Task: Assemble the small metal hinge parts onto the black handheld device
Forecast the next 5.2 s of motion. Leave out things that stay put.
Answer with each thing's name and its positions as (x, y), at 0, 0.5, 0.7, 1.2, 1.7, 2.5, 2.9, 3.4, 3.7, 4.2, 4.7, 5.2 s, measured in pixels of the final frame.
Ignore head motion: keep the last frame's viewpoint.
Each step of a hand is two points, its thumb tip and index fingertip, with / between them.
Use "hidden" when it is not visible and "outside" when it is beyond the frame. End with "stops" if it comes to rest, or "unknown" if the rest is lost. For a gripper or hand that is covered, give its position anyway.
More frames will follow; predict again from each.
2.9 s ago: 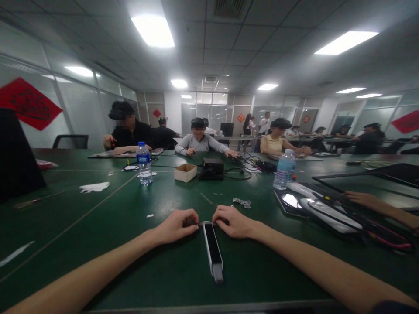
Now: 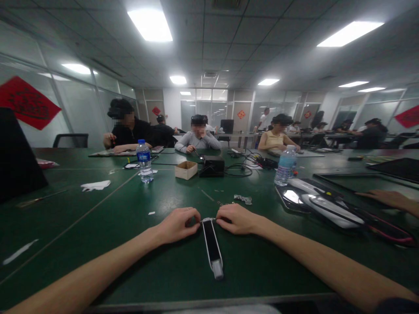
right hand: (218, 223)/(218, 224) (219, 223)/(219, 225) (219, 223)/(220, 225) (219, 224)/(221, 226) (219, 224)/(220, 225) (223, 211)/(224, 214) (228, 205)/(222, 202) (224, 206)/(223, 207) (225, 204)/(224, 207) (226, 203)/(224, 205) (239, 197)/(234, 197) (232, 204)/(226, 202)

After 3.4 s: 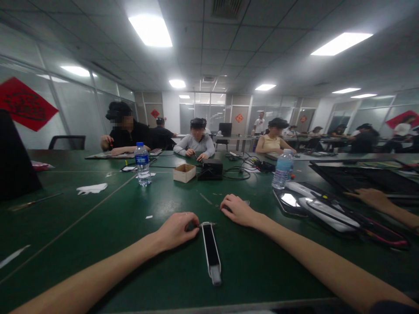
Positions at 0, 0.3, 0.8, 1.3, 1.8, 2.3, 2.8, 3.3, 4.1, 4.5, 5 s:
right hand: (223, 210)/(222, 210) (223, 208)/(222, 210) (224, 206)/(222, 208) (237, 200)/(232, 201) (231, 207)/(225, 205) (232, 208)/(227, 208) (231, 212)/(232, 212) (226, 222)/(225, 222) (220, 226)/(216, 226) (221, 225)/(216, 225) (221, 222)/(216, 223)

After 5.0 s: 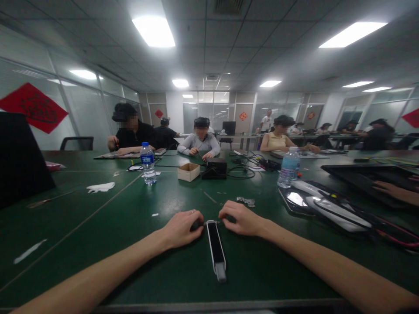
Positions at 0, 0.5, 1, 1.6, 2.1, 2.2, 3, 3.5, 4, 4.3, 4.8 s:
left hand: (202, 228)/(203, 226) (203, 228)/(203, 224) (202, 223)/(204, 218) (206, 230)/(209, 227) (203, 225)/(204, 222) (201, 222)/(202, 220) (197, 218)/(200, 219) (207, 226)/(210, 219) (208, 227)/(210, 223) (203, 223)/(206, 219) (198, 227)/(202, 224)
right hand: (225, 220)/(221, 221) (225, 220)/(219, 221) (227, 206)/(225, 203) (222, 209)/(219, 208) (227, 209)/(227, 210) (228, 209)/(227, 210) (226, 207)/(224, 209) (216, 214)/(212, 218) (211, 222)/(210, 227) (216, 218)/(212, 220) (222, 224)/(220, 225)

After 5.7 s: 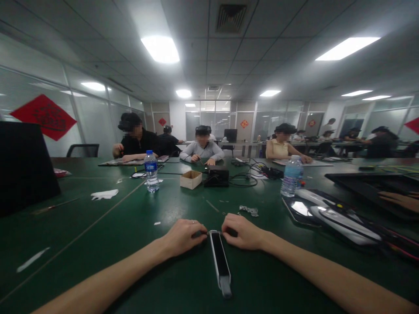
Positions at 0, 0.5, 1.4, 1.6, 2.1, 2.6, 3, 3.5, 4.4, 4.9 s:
left hand: (204, 237)/(207, 234) (206, 238)/(208, 232) (198, 229)/(199, 228) (203, 230)/(203, 230) (217, 242)/(213, 241) (215, 239)/(213, 238) (213, 235)/(209, 235) (202, 235)/(203, 236) (203, 237)/(203, 238) (203, 238)/(202, 240)
right hand: (225, 235)/(224, 236) (225, 236)/(224, 237) (224, 236)/(223, 236) (224, 231)/(222, 230) (217, 243)/(214, 234) (218, 242)/(211, 237) (219, 240)/(215, 236) (226, 236)/(222, 234) (224, 237)/(220, 235) (221, 236)/(222, 234)

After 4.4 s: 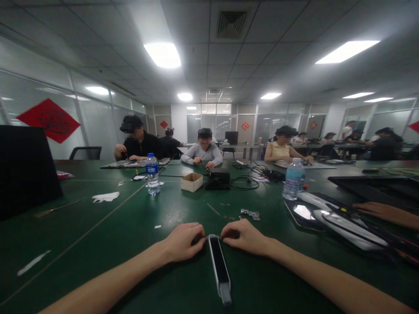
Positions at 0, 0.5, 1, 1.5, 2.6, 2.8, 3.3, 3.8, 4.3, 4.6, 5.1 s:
right hand: (224, 241)/(220, 238) (221, 240)/(222, 237) (223, 242)/(225, 237) (221, 246)/(220, 238) (237, 218)/(233, 214) (235, 221)/(231, 220) (235, 218)/(236, 220) (224, 233)/(225, 235) (225, 234)/(227, 237) (227, 236)/(227, 238) (226, 240)/(225, 237)

